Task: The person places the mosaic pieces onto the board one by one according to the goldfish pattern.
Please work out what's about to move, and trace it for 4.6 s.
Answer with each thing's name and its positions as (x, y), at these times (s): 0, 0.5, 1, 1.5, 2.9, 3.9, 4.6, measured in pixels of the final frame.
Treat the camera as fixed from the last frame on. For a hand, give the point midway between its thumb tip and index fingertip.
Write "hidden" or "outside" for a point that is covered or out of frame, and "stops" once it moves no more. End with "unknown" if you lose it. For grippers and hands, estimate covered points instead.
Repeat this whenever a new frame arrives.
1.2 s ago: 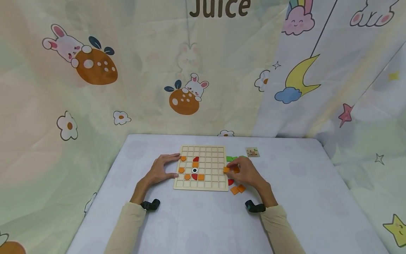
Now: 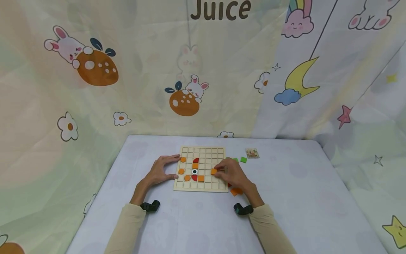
orange square tile: (214, 171) (211, 171) (208, 172) (204, 172) stops
right hand: (215, 173) (212, 173) (210, 173) (206, 173) (212, 169) (238, 175) (242, 175)

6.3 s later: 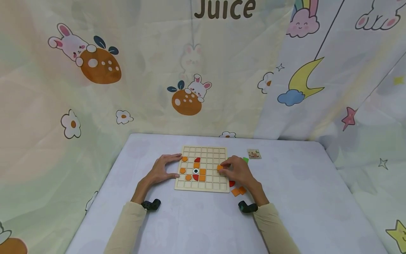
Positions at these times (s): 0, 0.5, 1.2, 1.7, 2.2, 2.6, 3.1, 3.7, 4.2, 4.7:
orange square tile: (220, 168) (213, 167) (208, 165) (205, 166) stops
right hand: (221, 169) (214, 169) (209, 166) (207, 166) (206, 166) (205, 166) (208, 164) (226, 165) (239, 169) (242, 170)

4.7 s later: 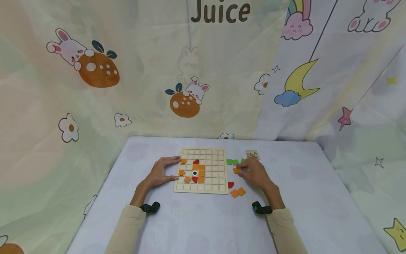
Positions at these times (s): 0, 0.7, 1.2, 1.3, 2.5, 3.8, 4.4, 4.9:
orange square tile: (236, 170) (236, 170) (232, 172) (231, 172) (212, 179) (208, 180) stops
right hand: (240, 171) (240, 173) (234, 175) (232, 175) (214, 182) (210, 182) (217, 181) (233, 185)

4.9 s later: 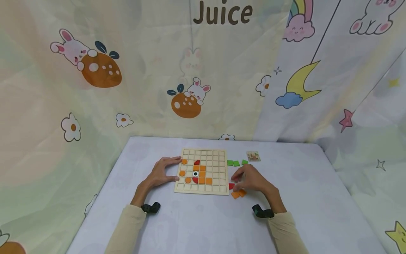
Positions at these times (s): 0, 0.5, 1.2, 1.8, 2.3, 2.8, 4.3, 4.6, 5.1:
orange square tile: (242, 193) (242, 193) (242, 188) (233, 180) (225, 178) (217, 174) (210, 174) stops
right hand: (234, 186) (244, 193) (245, 190) (236, 184) (228, 180) (219, 176) (213, 175) (212, 175) (210, 178)

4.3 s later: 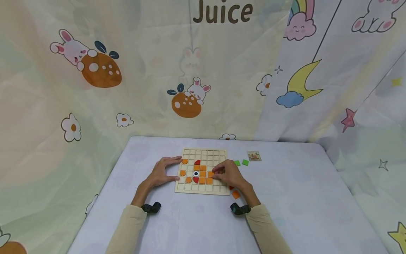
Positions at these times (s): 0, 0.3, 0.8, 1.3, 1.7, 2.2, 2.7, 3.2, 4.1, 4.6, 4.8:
orange square tile: (236, 195) (236, 195) (236, 195) (236, 195) (236, 195) (236, 195) (236, 194) (233, 180) (218, 169) (214, 167) (213, 168)
right hand: (213, 175) (212, 175) (211, 178) (212, 178) (226, 183) (237, 196) (239, 195) (236, 183) (221, 170) (216, 169) (215, 168)

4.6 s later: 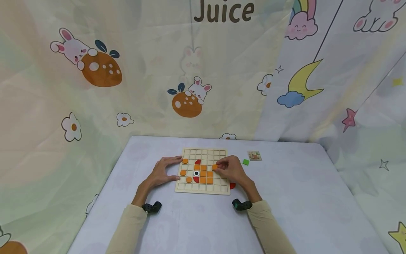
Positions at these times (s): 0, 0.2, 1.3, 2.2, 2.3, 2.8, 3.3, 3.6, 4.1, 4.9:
red quarter-circle tile: (233, 186) (233, 186) (233, 186) (233, 186) (233, 186) (232, 185) (232, 182) (227, 180) (219, 181) (217, 181)
right hand: (217, 168) (216, 168) (213, 169) (230, 175) (232, 181) (232, 188) (232, 184) (227, 181) (219, 181) (220, 180)

